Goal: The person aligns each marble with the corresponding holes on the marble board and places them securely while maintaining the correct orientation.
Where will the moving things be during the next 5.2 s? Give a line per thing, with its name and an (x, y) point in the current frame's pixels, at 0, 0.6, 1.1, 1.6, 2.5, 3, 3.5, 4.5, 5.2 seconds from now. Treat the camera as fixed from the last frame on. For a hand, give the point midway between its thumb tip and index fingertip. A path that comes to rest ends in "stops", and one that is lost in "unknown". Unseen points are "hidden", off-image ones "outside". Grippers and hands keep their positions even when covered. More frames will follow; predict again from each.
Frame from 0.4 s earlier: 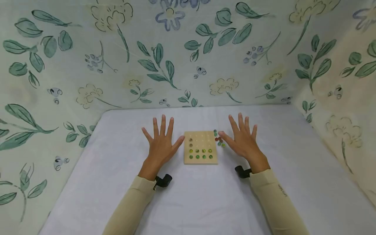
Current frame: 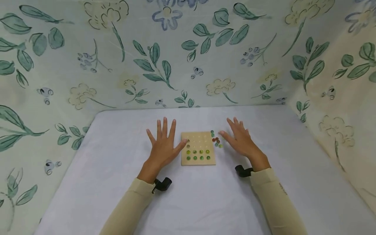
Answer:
clear pinkish glass marble: hidden (220, 133) (220, 133) (220, 133) (219, 133) (219, 132) (214, 129) (193, 133) (188, 134)
left hand: (182, 131) (188, 143) (189, 147) (190, 150) stops
right hand: (227, 126) (226, 130) (225, 130) (224, 132) (222, 133) (222, 132) (217, 130) (196, 134) (191, 134)

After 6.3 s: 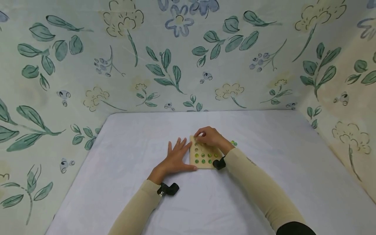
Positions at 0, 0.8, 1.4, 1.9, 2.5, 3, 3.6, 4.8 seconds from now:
right hand: (198, 139) (199, 136) (203, 135) (212, 135) (221, 136) (225, 139) (224, 143) (225, 143)

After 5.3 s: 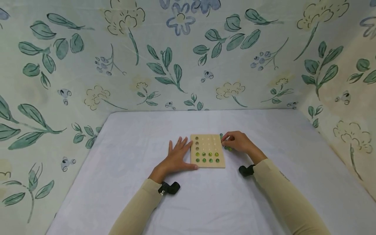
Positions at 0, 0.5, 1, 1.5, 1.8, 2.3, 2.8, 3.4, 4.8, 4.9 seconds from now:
red glass marble: (223, 142) (220, 142) (214, 141) (208, 143) (205, 144) (203, 146) stops
right hand: (225, 142) (224, 142) (217, 142) (211, 144) (209, 145) (206, 146) (206, 147) (205, 148) (216, 142) (218, 141)

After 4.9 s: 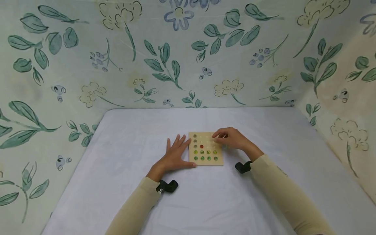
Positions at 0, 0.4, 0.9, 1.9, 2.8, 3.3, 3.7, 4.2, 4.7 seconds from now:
dark red glass marble: hidden hidden (224, 139) (224, 140) (224, 140) (222, 138) (220, 138) (214, 141) (211, 144)
right hand: (217, 139) (224, 138) (229, 139) (228, 139) (227, 139) (226, 138) (223, 139) (218, 142) (214, 145)

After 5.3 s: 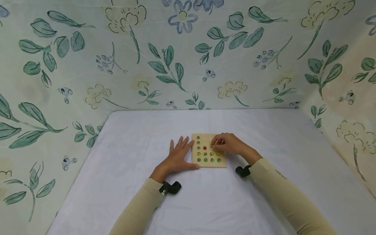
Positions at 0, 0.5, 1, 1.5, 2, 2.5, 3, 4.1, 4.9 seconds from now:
right hand: (215, 148) (214, 148) (214, 149) (215, 149) (216, 149) (222, 143) (225, 143) (230, 144) (230, 145)

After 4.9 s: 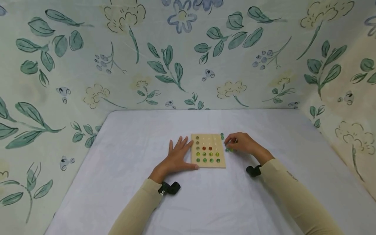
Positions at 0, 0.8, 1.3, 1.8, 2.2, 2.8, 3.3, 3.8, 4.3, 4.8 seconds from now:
dark blue glass marble: (226, 144) (224, 143) (221, 144) (218, 146) stops
right hand: (229, 145) (228, 144) (225, 146) (222, 148) (220, 149) (219, 150) (219, 150) (220, 149) (223, 147) (228, 148)

